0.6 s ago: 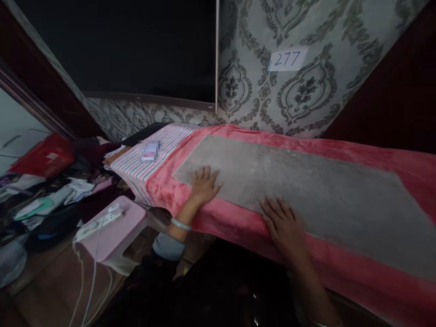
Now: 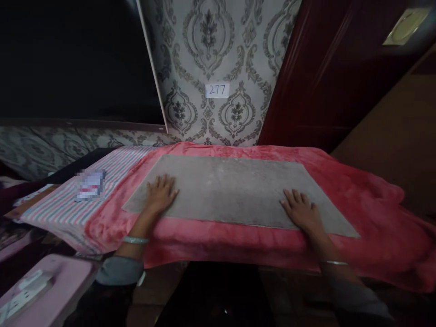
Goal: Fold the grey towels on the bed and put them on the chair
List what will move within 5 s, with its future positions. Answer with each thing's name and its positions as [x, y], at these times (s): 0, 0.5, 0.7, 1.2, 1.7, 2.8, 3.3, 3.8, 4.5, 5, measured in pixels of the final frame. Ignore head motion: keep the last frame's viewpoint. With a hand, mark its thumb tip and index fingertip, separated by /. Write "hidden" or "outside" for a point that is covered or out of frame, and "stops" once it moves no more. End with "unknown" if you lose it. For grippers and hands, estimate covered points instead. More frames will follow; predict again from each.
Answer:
grey towel: [232, 191] [232, 191] [232, 191] [232, 191] [232, 191] [232, 191] [237, 194] [236, 192] [254, 191] [257, 191]
left hand: [174, 189]/[171, 179] [169, 189]/[164, 181] [193, 177]/[190, 168] [171, 174]/[168, 168] [195, 164]/[194, 158] unknown
right hand: [280, 198]/[282, 189] [301, 200]/[303, 192] [278, 188]/[278, 180] unknown

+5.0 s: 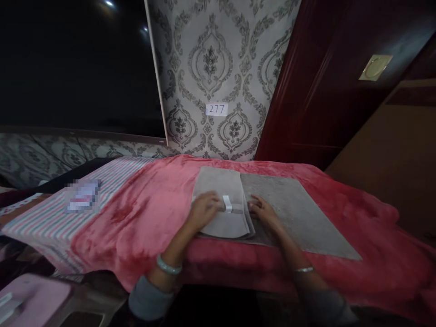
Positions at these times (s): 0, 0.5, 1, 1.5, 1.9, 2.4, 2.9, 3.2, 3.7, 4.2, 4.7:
left hand: [218, 204]/[220, 203] [196, 208]/[198, 200] [200, 210]/[199, 199] [202, 212]/[203, 201] [203, 210]/[204, 201] [201, 211]/[203, 201] [204, 214]/[207, 206] [204, 214]/[207, 204] [204, 216]/[207, 205] [215, 184]/[211, 175] [216, 185]/[215, 178]
right hand: [250, 204]/[248, 196] [244, 196]/[240, 184] [249, 199]/[247, 190] [251, 199]/[248, 189] [251, 210]/[253, 197] [251, 213]/[252, 200] [256, 212]/[255, 201] [252, 196]/[253, 188] [251, 192]/[248, 185] [249, 185]/[249, 179] [252, 185]/[250, 178]

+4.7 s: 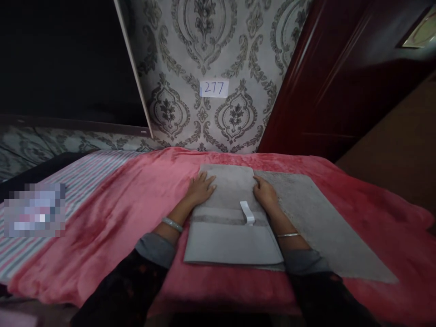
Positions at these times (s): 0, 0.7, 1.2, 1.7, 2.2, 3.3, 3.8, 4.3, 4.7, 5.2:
left hand: [215, 187]/[214, 178] [219, 193]/[218, 181] [208, 182]/[210, 182] [219, 196]/[216, 200] [222, 194]/[226, 184] [253, 201]/[252, 185] [258, 180]/[255, 170] [228, 192]/[234, 184] [223, 184]/[226, 175] [223, 171]/[222, 164]
right hand: [258, 185]/[255, 176] [238, 182]/[239, 173] [215, 183]/[209, 174] [234, 173]/[232, 166] [222, 212]/[220, 195] [231, 245]/[228, 224] [231, 246]/[227, 223] [209, 244]/[201, 228] [192, 251]/[185, 227] [193, 248]/[186, 225]

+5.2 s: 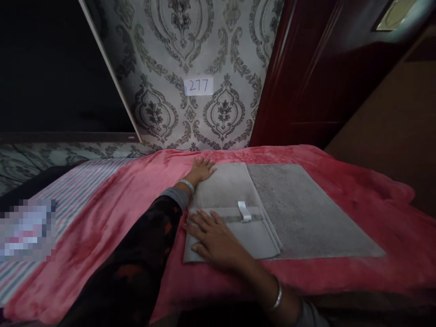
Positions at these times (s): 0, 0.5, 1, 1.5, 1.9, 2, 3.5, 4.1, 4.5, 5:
grey towel: [260, 207] [260, 207] [260, 207] [260, 208] [258, 210] [260, 210] [239, 218] stops
left hand: [216, 169]/[215, 162] [213, 212]/[216, 198] [208, 217]/[214, 203] [197, 208]/[195, 193] [195, 206]/[191, 198] [197, 208]/[194, 199] [168, 207]/[167, 197] [224, 190]/[226, 179] [228, 177]/[227, 169] [214, 195]/[215, 182]
right hand: [191, 249]/[183, 227] [191, 256]/[190, 228] [222, 234]/[218, 215] [253, 223]/[250, 209] [255, 226]/[249, 213] [254, 226]/[249, 213] [214, 267]/[204, 248] [211, 255]/[206, 228] [211, 255]/[206, 227] [214, 252]/[207, 228]

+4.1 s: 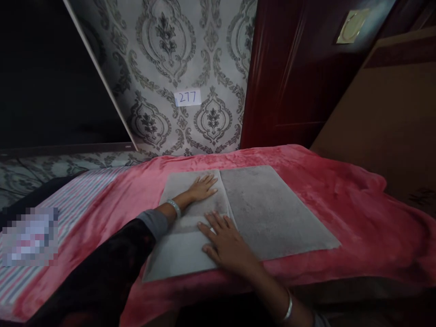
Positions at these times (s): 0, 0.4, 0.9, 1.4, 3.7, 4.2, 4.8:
grey towel: [228, 213] [228, 213] [228, 213] [228, 213] [203, 213] stops
left hand: [216, 190]/[218, 180] [220, 178]/[219, 171] [205, 195]/[207, 184] [193, 191]/[191, 181] [187, 174]/[201, 181] [190, 187]/[191, 183] [185, 191]/[187, 187]
right hand: [202, 249]/[197, 225] [202, 249]/[197, 224] [205, 247]/[199, 226] [203, 247]/[198, 225] [199, 216]/[195, 216] [210, 254]/[193, 233] [199, 258]/[185, 239]

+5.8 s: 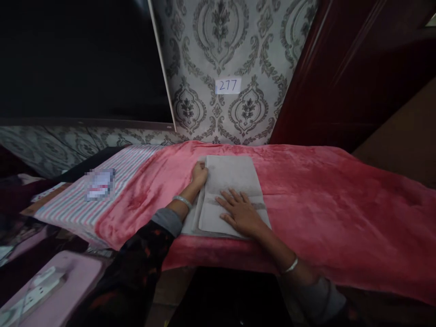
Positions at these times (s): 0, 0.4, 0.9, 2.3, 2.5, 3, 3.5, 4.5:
right hand: [220, 214]/[216, 199] [220, 216]/[215, 200] [220, 215]/[215, 199] [232, 224]/[222, 206] [232, 223]/[223, 206] [233, 225]/[224, 207] [231, 220]/[224, 204] [226, 253]/[221, 230]

